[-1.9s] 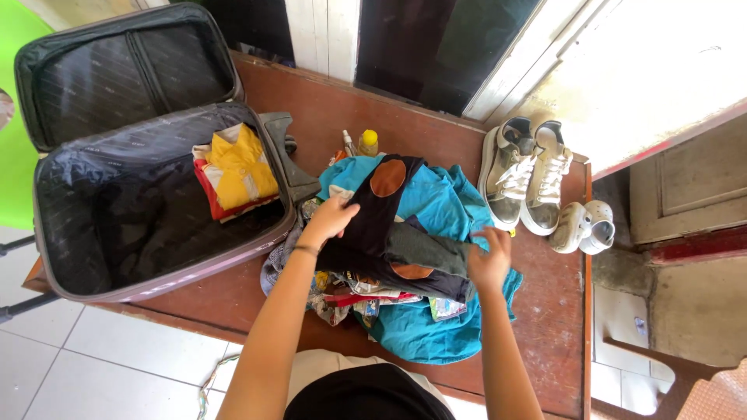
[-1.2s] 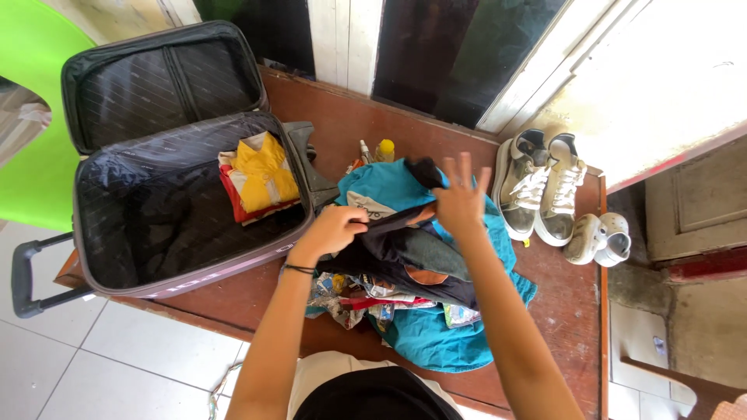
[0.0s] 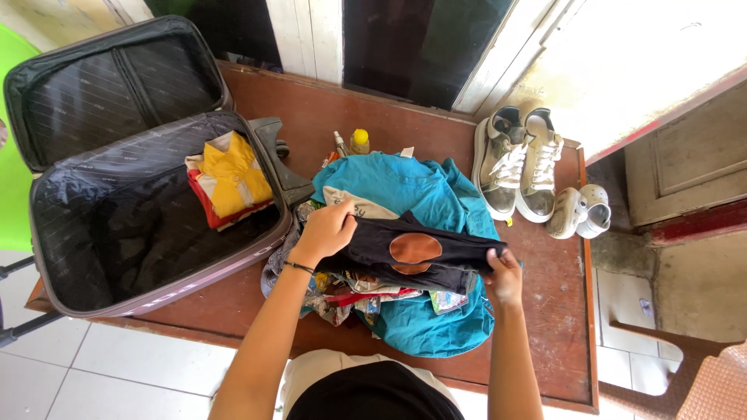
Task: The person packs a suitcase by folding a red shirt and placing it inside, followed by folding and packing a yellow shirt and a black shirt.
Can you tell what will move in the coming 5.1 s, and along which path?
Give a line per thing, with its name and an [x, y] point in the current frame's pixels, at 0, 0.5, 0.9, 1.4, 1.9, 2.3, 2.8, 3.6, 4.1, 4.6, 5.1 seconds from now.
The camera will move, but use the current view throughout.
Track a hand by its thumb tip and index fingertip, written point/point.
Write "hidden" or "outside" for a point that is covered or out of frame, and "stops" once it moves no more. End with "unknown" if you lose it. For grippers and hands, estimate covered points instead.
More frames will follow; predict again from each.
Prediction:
black shirt with brown elbow patches: [403, 252] [409, 247] [405, 247] [406, 241] [399, 234] [396, 236] [402, 244] [391, 240] [390, 247] [374, 249] [344, 238]
left hand: [352, 216]/[347, 218] [358, 213]/[355, 211] [358, 207]/[353, 204] [345, 196]/[344, 196] [364, 207]/[366, 203] [391, 237]/[396, 209] [346, 211]/[350, 188] [369, 263]/[391, 233] [402, 247]/[415, 231] [339, 224]/[368, 219] [318, 207]/[323, 198]
right hand: [490, 250]/[487, 250] [504, 254]/[500, 257] [488, 250]/[493, 252] [505, 237]/[503, 240] [480, 223]/[488, 216] [421, 239]/[427, 217] [471, 258]/[488, 247] [465, 249]/[467, 247] [468, 231]/[475, 232] [416, 239]/[413, 221] [363, 232]/[372, 205]

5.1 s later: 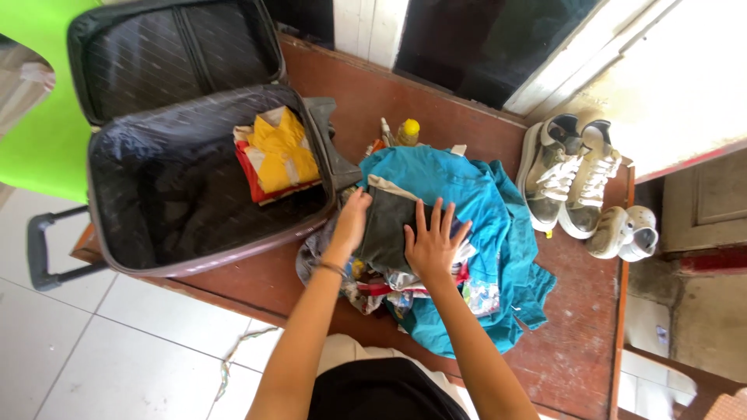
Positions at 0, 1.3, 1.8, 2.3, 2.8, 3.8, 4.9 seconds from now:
black shirt with brown elbow patches: [389, 230] [397, 228] [403, 229] [399, 232] [400, 232] [405, 220] [400, 229]
left hand: [367, 195]/[372, 187] [400, 233]/[412, 207] [377, 214]/[379, 183] [397, 229]/[403, 203] [368, 226]/[364, 192] [389, 230]/[393, 220] [393, 178]/[387, 149]
right hand: [408, 226]/[421, 201] [411, 231]/[415, 213] [436, 218]/[466, 207] [416, 231]/[423, 212] [441, 234]/[457, 234] [427, 239]/[433, 232] [442, 193]/[449, 189]

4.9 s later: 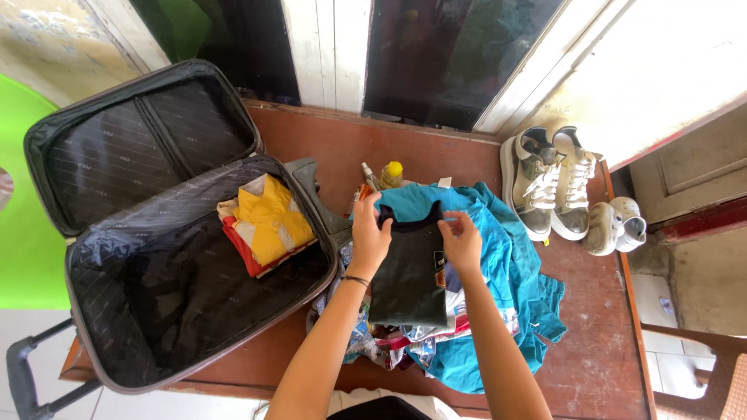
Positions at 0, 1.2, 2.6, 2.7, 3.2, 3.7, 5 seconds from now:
black shirt with brown elbow patches: [410, 268] [402, 262] [409, 270] [409, 274] [404, 282] [409, 282] [406, 276]
left hand: [391, 219]/[379, 193] [432, 303]/[452, 286] [385, 278]/[389, 270] [384, 285]/[390, 274] [379, 264]/[379, 260] [396, 241]/[385, 239] [383, 264]/[370, 256]
right hand: [441, 222]/[446, 216] [419, 278]/[433, 257] [439, 281]/[440, 287] [438, 294]/[438, 294] [436, 284]/[435, 287] [435, 254]/[444, 260] [433, 263]/[446, 261]

